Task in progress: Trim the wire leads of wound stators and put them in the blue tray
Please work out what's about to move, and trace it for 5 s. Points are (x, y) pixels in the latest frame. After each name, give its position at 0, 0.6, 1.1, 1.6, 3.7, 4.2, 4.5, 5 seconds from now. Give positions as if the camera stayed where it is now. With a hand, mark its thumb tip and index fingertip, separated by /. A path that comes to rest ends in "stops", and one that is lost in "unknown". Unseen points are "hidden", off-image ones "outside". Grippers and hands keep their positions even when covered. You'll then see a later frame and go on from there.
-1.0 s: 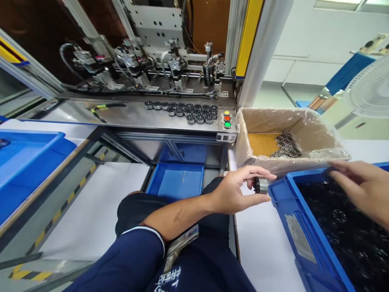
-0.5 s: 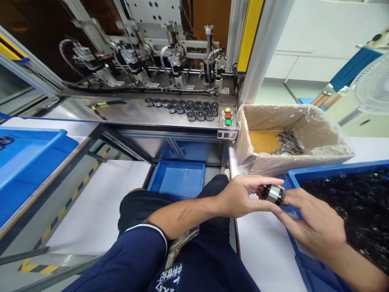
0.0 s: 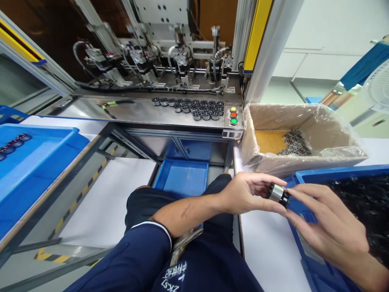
black plastic end cap: (285, 199) (284, 201) (278, 202) (278, 203) hidden hidden hidden hidden
left hand: (286, 229)/(290, 189) (287, 233)/(292, 190) (289, 219)/(292, 185) (285, 213)/(297, 192) unknown
right hand: (284, 203)/(285, 191) (286, 203)/(284, 193) (282, 207)/(280, 194) (283, 202)/(283, 183) (322, 199)/(316, 199) (331, 199)/(320, 202) (334, 201)/(327, 204) (319, 181)/(326, 187)

